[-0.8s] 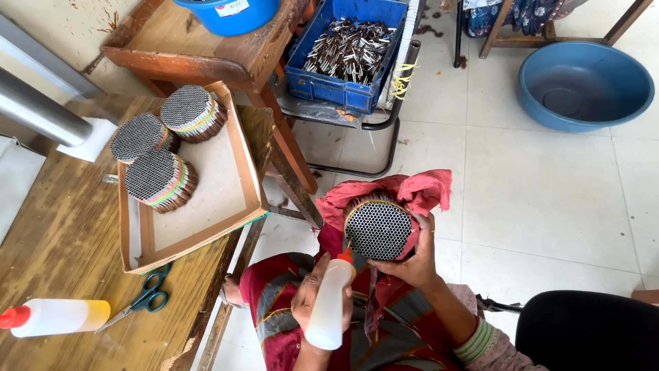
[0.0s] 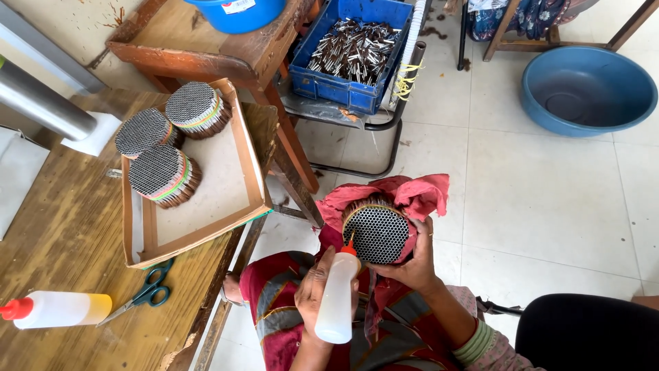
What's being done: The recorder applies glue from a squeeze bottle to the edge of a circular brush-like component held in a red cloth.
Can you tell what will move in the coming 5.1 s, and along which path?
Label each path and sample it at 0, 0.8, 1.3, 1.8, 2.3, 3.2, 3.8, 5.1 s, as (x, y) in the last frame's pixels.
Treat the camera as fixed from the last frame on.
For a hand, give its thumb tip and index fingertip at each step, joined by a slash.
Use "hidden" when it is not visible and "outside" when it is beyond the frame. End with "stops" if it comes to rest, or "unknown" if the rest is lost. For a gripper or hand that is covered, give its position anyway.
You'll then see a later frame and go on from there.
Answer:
white squeeze glue bottle with red nozzle: (338, 295) (289, 271) (308, 282) (353, 290) (344, 298) (345, 288) (297, 270) (305, 269)
round bundle of metal-tipped brush heads: (376, 231) (388, 220) (380, 223) (365, 230) (365, 234) (362, 235) (385, 223) (390, 222)
red cloth: (410, 199) (427, 190) (419, 191) (401, 197) (399, 201) (393, 203) (421, 191) (429, 190)
left hand: (356, 277)/(331, 250) (286, 266)/(314, 255) (311, 275)/(332, 259) (370, 277)/(357, 261) (368, 281)/(350, 257) (368, 273)/(353, 253) (287, 266)/(313, 255) (296, 263)/(325, 256)
right hand: (370, 264)/(409, 215) (380, 254)/(425, 206) (374, 256)/(417, 209) (370, 265)/(400, 218) (368, 267)/(398, 218) (366, 271)/(394, 219) (378, 257)/(419, 206) (382, 257)/(423, 207)

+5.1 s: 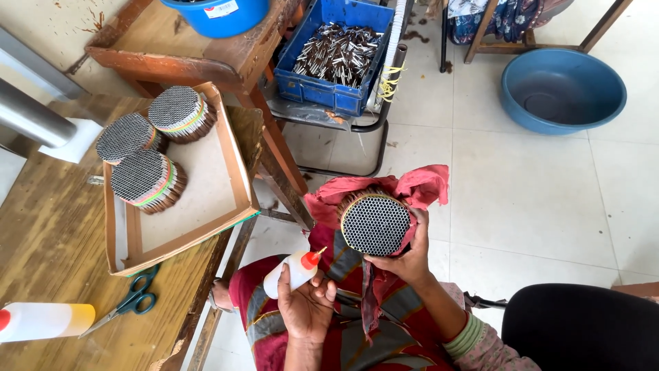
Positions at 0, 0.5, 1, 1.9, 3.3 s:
white squeeze glue bottle with red nozzle: (291, 273) (282, 285) (314, 290) (332, 289) (288, 272)
round bundle of metal-tipped brush heads: (375, 223) (369, 227) (363, 232) (360, 230) (371, 217)
red cloth: (412, 190) (405, 194) (398, 197) (394, 196) (410, 185)
left hand: (282, 268)/(311, 259) (286, 276)/(304, 262) (329, 273)/(307, 253) (343, 270)/(323, 250) (282, 266)/(310, 258)
right hand: (368, 258)/(407, 207) (363, 261)/(403, 212) (360, 264)/(398, 214) (359, 263)/(394, 214) (365, 251)/(406, 202)

